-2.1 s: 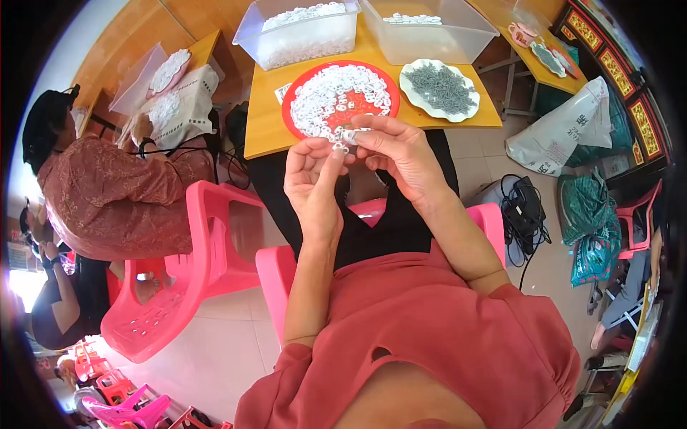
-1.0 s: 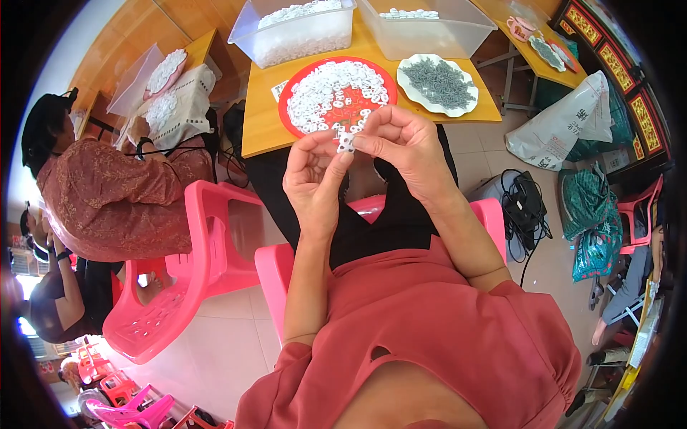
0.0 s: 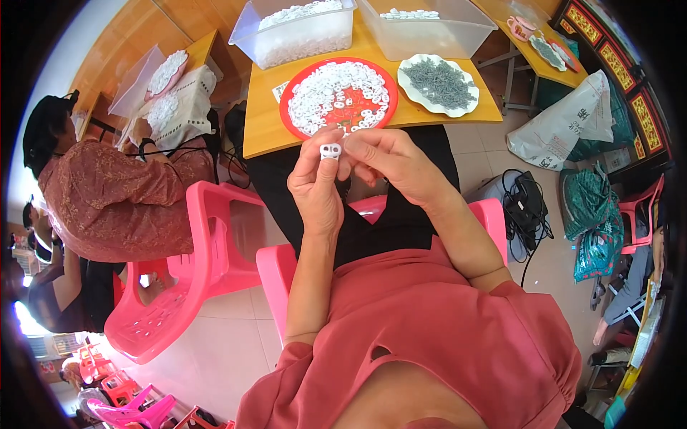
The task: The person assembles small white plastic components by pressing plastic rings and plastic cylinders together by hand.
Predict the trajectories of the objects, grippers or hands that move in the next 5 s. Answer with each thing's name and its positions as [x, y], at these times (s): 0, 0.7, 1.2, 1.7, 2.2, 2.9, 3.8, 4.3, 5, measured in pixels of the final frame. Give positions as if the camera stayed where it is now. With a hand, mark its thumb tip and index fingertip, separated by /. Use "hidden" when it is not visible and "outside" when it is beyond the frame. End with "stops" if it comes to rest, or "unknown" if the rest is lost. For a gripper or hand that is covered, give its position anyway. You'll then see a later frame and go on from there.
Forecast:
white plastic cylinder: [331, 151] [334, 155] [344, 156] [334, 151] [339, 148] [329, 157] hidden hidden hidden
left hand: [334, 165]/[333, 146] [317, 165]/[335, 143] [327, 167]/[349, 144] [317, 163]/[336, 142] [344, 166]/[344, 142] [326, 169]/[319, 139] [281, 153]/[291, 146] [292, 151]/[302, 145] [291, 156]/[300, 150]
right hand: [350, 154]/[346, 170] [341, 178]/[348, 167] [345, 176]/[354, 163] [341, 175]/[341, 158] [356, 153]/[344, 167] [342, 156]/[334, 175] [355, 116]/[356, 113] [369, 88]/[368, 86] [366, 90]/[364, 91]

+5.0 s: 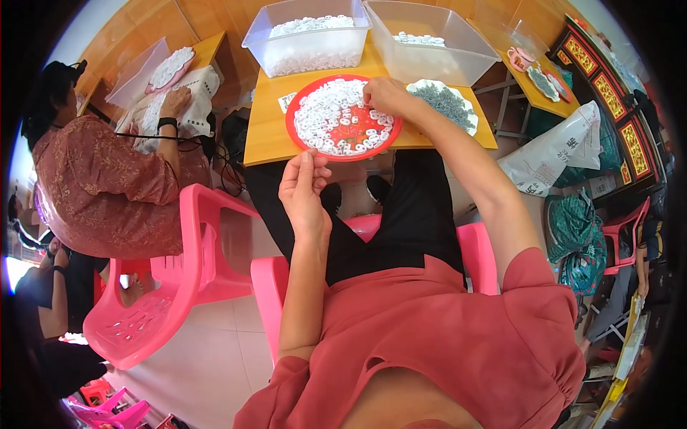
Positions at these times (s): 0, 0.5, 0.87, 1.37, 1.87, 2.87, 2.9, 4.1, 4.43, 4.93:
small white plastic ring: hidden hidden hidden hidden hidden [364, 114] [366, 121] [355, 157] [356, 157] [366, 160]
left hand: [306, 165]/[314, 160] [303, 167]/[311, 164] [301, 167]/[309, 165] [306, 166]/[317, 168] [328, 150]/[331, 149] [364, 125]/[366, 118] [366, 131]/[368, 124] [353, 168]/[345, 150] [355, 169]/[347, 150] [364, 173]/[358, 156]
right hand: [375, 109]/[373, 110] [370, 111]/[371, 112] [365, 116]/[368, 112] [371, 113]/[375, 109] [378, 108]/[379, 108] [401, 136]/[394, 130] [400, 137]/[393, 131] [376, 167]/[369, 155] [377, 169]/[370, 157] [379, 168]/[389, 157]

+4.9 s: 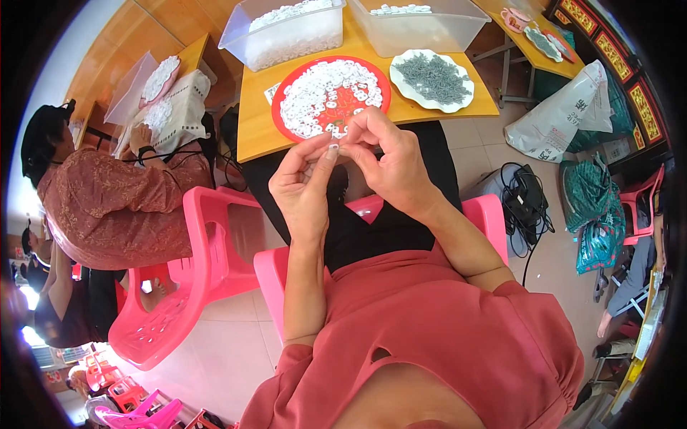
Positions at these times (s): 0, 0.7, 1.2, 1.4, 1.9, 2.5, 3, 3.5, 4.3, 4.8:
small white plastic ring: [333, 148] [335, 141] [337, 140] [320, 139] [281, 141] [267, 143] [279, 142] [322, 141] [328, 143] [337, 144]
left hand: [334, 161]/[325, 144] [333, 155]/[330, 145] [336, 156]/[336, 150] [317, 153]/[318, 147] [279, 154]/[280, 148] [267, 155]/[268, 150] [279, 155]/[279, 150] [322, 154]/[321, 149] [328, 154]/[327, 151] [334, 155]/[333, 150]
right hand: [347, 154]/[355, 142] [351, 152]/[352, 147] [352, 151]/[350, 147] [348, 146]/[344, 145] [351, 105]/[350, 107] [334, 107]/[333, 105] [329, 119]/[334, 117] [348, 140]/[344, 146] [347, 146]/[343, 148] [353, 146]/[346, 148]

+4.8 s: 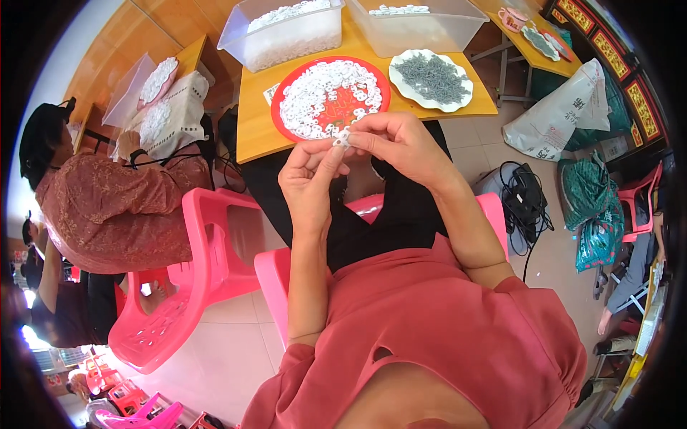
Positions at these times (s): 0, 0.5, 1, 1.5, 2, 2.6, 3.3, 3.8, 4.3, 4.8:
white plastic cylinder: [343, 137] [348, 144] [344, 152] [337, 150] [330, 149] [337, 150] [326, 146] [329, 149] [327, 144] [350, 102]
left hand: [337, 156]/[336, 151] [341, 163]/[339, 154] [350, 169]/[351, 146] [336, 166]/[337, 145] [320, 165]/[328, 141] [323, 163]/[339, 143] [313, 159]/[325, 137] [327, 163]/[330, 142] [321, 157]/[328, 141] [270, 162]/[284, 148]
right hand: [356, 146]/[349, 149] [359, 154]/[353, 154] [354, 157]/[351, 165] [347, 158]/[343, 168] [339, 173]/[338, 156] [338, 169]/[350, 156] [336, 164]/[333, 154] [347, 151]/[334, 173] [338, 153]/[333, 176] [354, 105]/[354, 121]

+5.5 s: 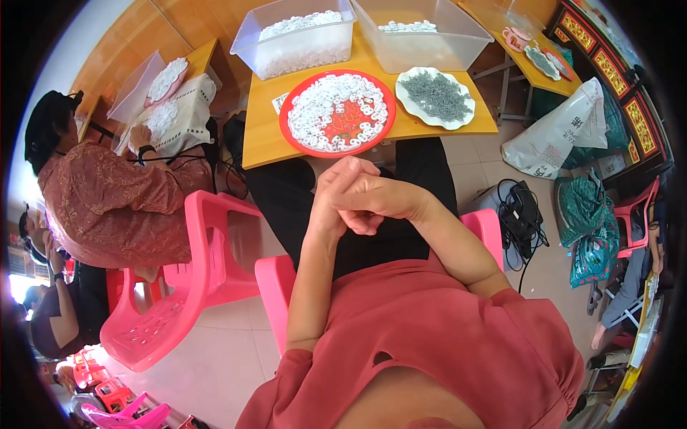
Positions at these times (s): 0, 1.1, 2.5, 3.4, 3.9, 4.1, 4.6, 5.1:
left hand: [351, 168]/[371, 180] [348, 177]/[359, 181] [342, 162]/[339, 168] [341, 163]/[339, 170] [344, 168]/[343, 151] [351, 175]/[354, 160] [328, 166]/[326, 160] [326, 166]/[325, 158]
right hand: [335, 206]/[366, 235] [343, 182]/[365, 229] [347, 124]/[355, 134] [346, 122]/[353, 117] [353, 162]/[356, 158] [360, 164]/[363, 162] [350, 116]/[350, 117] [340, 120]/[342, 116]

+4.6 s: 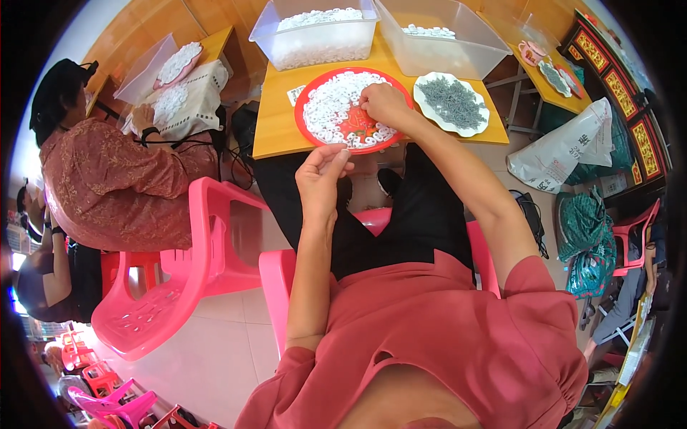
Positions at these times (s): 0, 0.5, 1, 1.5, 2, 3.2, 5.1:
small white plastic ring: [347, 150] [346, 151] [338, 146] [361, 148] [361, 148] [361, 147] [341, 143]
left hand: [347, 161]/[346, 155] [346, 161]/[344, 153] [338, 159]/[335, 149] [358, 162]/[354, 152] [355, 160]/[352, 153] [356, 160]/[354, 156] [334, 155]/[333, 150]
right hand: [369, 114]/[368, 114] [358, 117]/[361, 113] [354, 124]/[357, 121] [381, 157]/[379, 147] [379, 158]/[379, 149] [377, 158]/[385, 147] [384, 131]/[380, 125]

